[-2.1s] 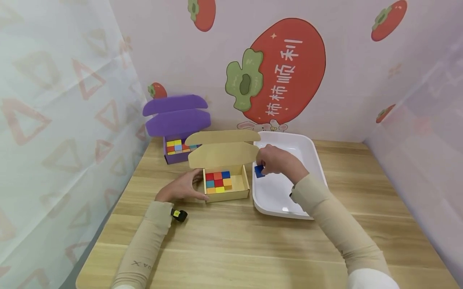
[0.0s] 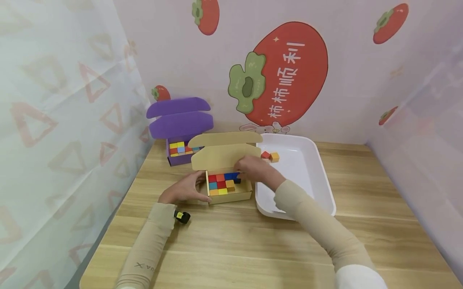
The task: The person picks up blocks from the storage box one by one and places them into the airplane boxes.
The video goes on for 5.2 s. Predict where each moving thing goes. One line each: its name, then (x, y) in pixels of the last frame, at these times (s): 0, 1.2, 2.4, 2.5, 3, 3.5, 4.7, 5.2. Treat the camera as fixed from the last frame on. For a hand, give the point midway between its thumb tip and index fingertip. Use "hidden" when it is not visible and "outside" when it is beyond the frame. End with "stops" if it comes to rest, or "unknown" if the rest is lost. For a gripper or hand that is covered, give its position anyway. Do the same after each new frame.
plain wooden block: hidden (264, 162) (264, 170) (260, 171) (239, 181) (238, 185) hidden (239, 185)
right hand: (237, 177) (264, 164) (265, 172) (261, 175) (239, 184) (238, 181) (238, 180) (257, 166)

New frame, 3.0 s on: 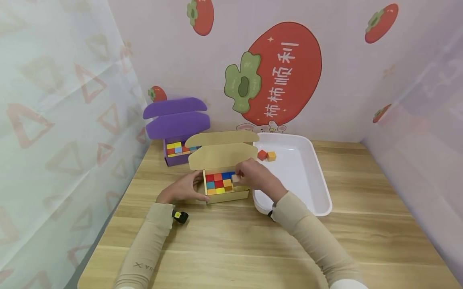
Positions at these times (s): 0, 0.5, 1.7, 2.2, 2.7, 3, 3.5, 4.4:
orange-yellow block: (272, 156) (272, 156) (272, 156) (271, 156) (271, 156) (271, 155) (274, 156) (240, 175)
right hand: (236, 182) (235, 179) (235, 178) (253, 165) (274, 156) (272, 158) (276, 158) (241, 178)

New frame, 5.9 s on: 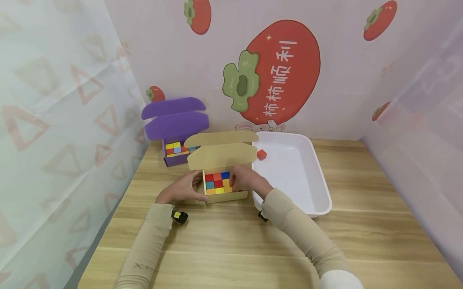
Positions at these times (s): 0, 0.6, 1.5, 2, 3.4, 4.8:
red block: (262, 155) (261, 155) (261, 155) (267, 160) (235, 187) (244, 185)
right hand: (232, 191) (259, 166) (263, 158) (267, 161) (235, 185) (243, 181)

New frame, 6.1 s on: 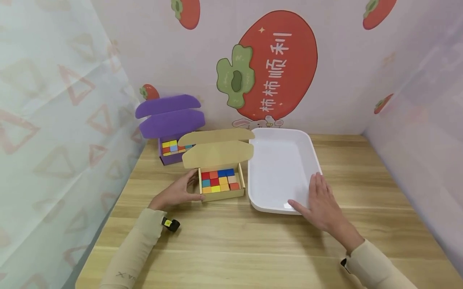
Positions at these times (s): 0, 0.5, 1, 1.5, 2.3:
tan cardboard box: (220, 171) (228, 162) (233, 152) (231, 142) (229, 134)
left hand: (202, 182) (212, 169) (220, 160) (217, 150) (214, 143)
right hand: (304, 188) (311, 188) (314, 188) unknown

